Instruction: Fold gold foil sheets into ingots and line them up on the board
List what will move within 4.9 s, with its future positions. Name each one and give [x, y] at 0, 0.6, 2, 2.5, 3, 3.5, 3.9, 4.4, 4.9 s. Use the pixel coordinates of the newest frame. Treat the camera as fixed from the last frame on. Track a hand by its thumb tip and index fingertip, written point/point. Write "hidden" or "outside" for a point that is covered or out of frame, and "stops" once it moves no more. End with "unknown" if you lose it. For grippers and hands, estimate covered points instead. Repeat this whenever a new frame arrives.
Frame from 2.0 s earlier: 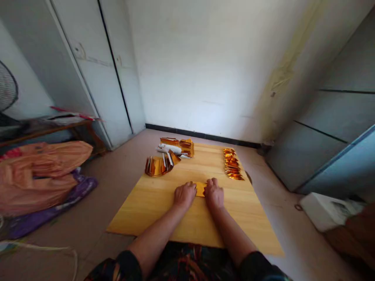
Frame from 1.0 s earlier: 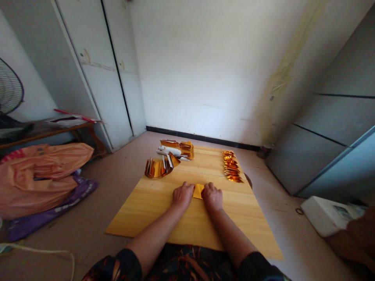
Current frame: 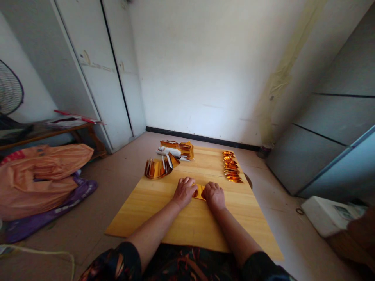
left hand: [196, 190]/[196, 192] [196, 195]/[198, 196] [193, 195]/[199, 193] [192, 195]/[199, 193] [192, 195]/[198, 193] [194, 200]/[198, 191] [194, 200]/[197, 189] [193, 195]/[195, 193] [192, 188]/[194, 188]
right hand: [205, 191]/[206, 190] [208, 188]/[206, 190] [201, 198]/[202, 196] [211, 201]/[210, 197] [213, 201]/[210, 197] [206, 199]/[204, 198] [205, 198]/[202, 200] [205, 193]/[203, 196] [206, 188]/[204, 188]

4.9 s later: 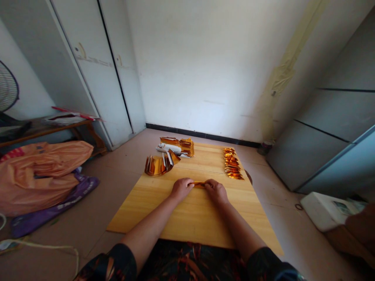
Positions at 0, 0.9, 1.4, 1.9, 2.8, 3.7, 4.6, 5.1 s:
right hand: [206, 184]/[204, 184] [207, 182]/[206, 182] [205, 183]/[203, 184] [196, 185]/[203, 182] [210, 185]/[206, 181] [209, 186]/[206, 185] [206, 187]/[205, 189] [206, 184]/[208, 186]

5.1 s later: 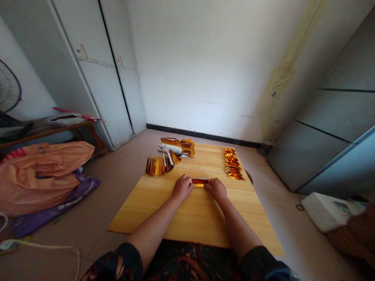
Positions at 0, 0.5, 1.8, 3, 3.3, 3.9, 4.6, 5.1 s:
right hand: [206, 184]/[208, 187] [206, 185]/[208, 185] [198, 185]/[202, 183] [210, 186]/[208, 186] [210, 183]/[208, 180] [207, 186]/[207, 185] [209, 189]/[206, 189] [210, 197]/[206, 197]

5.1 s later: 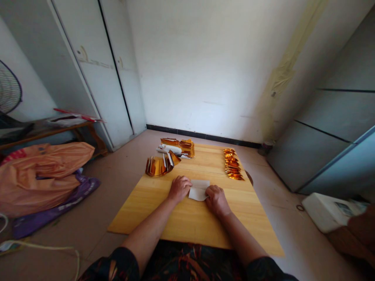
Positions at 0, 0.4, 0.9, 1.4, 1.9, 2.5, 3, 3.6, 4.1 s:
left hand: [188, 185]/[192, 187] [192, 189]/[192, 186] [192, 189]/[192, 188] [191, 188]/[195, 177] [190, 189]/[196, 177] [190, 189]/[196, 180] [193, 189]/[194, 190] [194, 195]/[194, 194] [194, 200]/[194, 195]
right hand: [210, 197]/[206, 197] [214, 195]/[207, 194] [200, 189]/[205, 188] [208, 190]/[206, 177] [207, 187]/[205, 185] [205, 186]/[203, 188] [205, 193]/[202, 193] [210, 193]/[203, 194] [204, 204]/[203, 197]

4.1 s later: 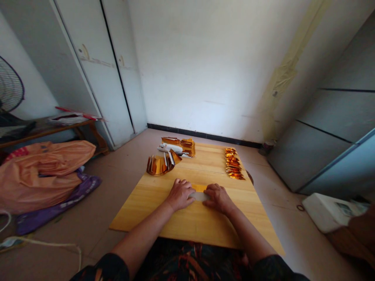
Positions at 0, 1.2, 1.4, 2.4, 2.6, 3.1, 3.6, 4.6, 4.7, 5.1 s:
right hand: [204, 203]/[203, 196] [204, 199]/[203, 201] [204, 196]/[203, 199] [203, 192]/[204, 194] [203, 193]/[204, 194] [203, 194]/[204, 194] [206, 194]/[203, 193] [201, 195]/[199, 197] [200, 195]/[198, 197] [199, 197]/[196, 199]

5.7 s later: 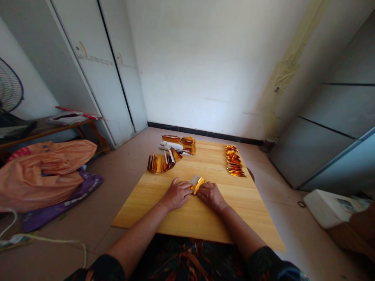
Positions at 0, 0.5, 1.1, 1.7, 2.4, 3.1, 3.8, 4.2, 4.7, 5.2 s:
left hand: [189, 195]/[195, 194] [186, 197]/[194, 193] [187, 197]/[195, 193] [184, 198]/[194, 194] [186, 201]/[193, 194] [186, 201]/[195, 193] [188, 202]/[195, 195] [188, 201]/[195, 196] [193, 197]/[193, 196] [188, 187]/[189, 189]
right hand: [197, 193]/[196, 195] [198, 193]/[197, 195] [199, 197]/[197, 196] [198, 195]/[197, 195] [195, 186]/[197, 188] [196, 186]/[198, 188] [199, 185]/[198, 188] [198, 191]/[199, 189] [203, 186]/[199, 185] [196, 193]/[194, 195]

